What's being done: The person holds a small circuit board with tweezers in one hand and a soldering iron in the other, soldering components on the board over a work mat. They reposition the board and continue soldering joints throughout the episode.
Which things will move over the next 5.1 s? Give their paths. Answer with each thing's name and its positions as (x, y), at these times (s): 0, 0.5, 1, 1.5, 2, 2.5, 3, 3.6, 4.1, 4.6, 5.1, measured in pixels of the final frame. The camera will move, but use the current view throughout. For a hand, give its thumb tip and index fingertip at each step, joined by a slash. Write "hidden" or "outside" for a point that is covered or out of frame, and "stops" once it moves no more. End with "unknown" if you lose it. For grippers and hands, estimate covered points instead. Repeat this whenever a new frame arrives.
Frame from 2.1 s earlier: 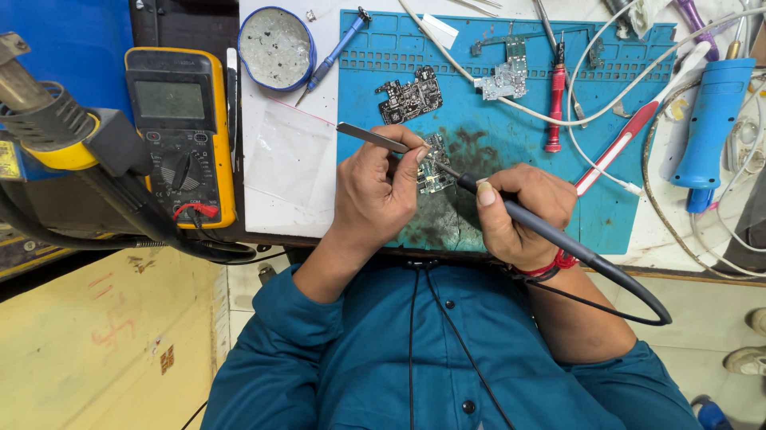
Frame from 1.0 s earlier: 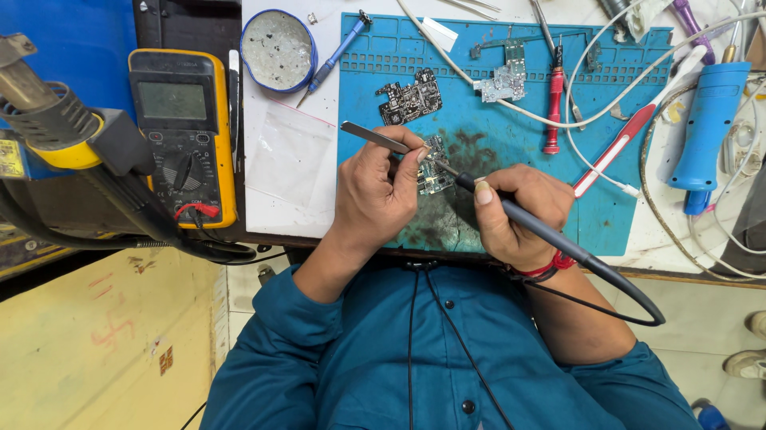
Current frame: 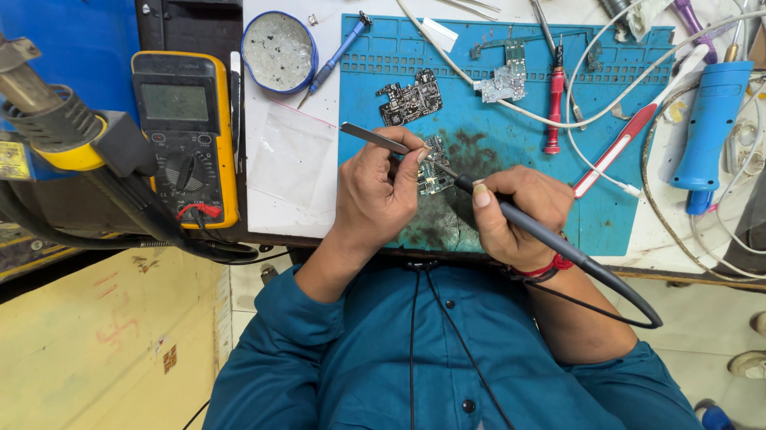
grey soldering iron: (525, 222) (527, 220) (528, 220) (524, 220) (522, 220) (522, 219) (509, 199) (495, 193) (515, 228) stops
right hand: (479, 181)/(489, 189) (481, 180)/(490, 189) (480, 179)/(490, 189) (478, 182)/(488, 188) (478, 180)/(487, 188) (477, 180)/(486, 188) (474, 175)/(476, 163) (468, 168)/(482, 151) (482, 191)/(485, 197) stops

